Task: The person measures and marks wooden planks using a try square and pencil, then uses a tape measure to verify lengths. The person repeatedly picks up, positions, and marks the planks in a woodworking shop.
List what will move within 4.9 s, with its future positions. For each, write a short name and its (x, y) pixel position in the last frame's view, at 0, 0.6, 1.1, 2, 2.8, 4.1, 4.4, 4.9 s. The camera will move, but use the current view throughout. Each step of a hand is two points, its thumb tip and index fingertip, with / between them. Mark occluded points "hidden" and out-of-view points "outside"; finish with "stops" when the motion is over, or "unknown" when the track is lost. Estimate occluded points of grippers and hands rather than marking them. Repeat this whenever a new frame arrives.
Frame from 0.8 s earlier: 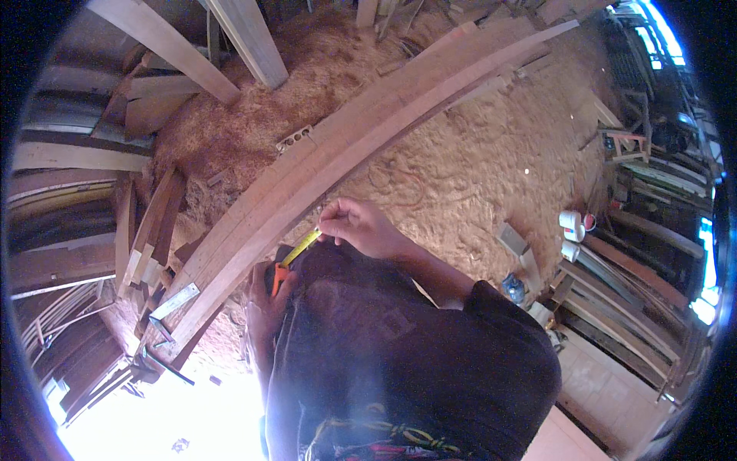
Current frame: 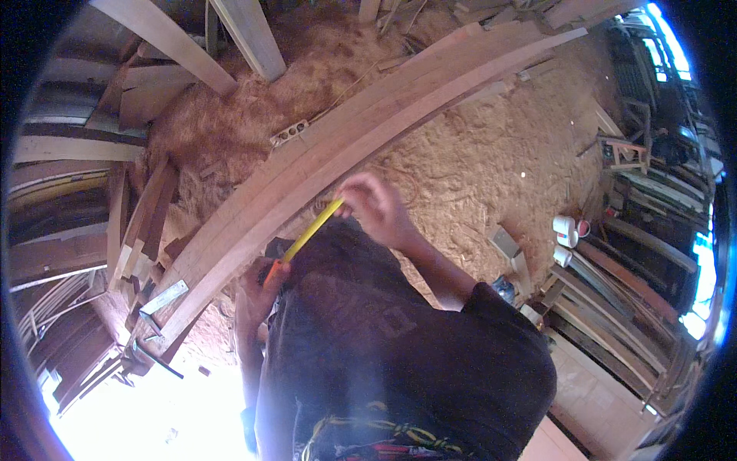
orange tape measure with yellow blade: (295, 249) (320, 203) (323, 202) (291, 239) (249, 247) (260, 243) (271, 239) (291, 234)
left hand: (283, 269)/(274, 269) (233, 292)/(233, 289) (231, 287)/(231, 285) (202, 323)/(205, 320) (176, 325)/(178, 328) (180, 323)/(180, 321) (173, 335)/(173, 339) (171, 344)/(171, 348)
right hand: (350, 191)/(346, 188) (415, 119)/(414, 118) (419, 119)/(418, 120) (471, 85)/(473, 82) (459, 81)/(463, 83) (460, 87)/(458, 85) (438, 106)/(440, 107) (435, 120)/(435, 120)

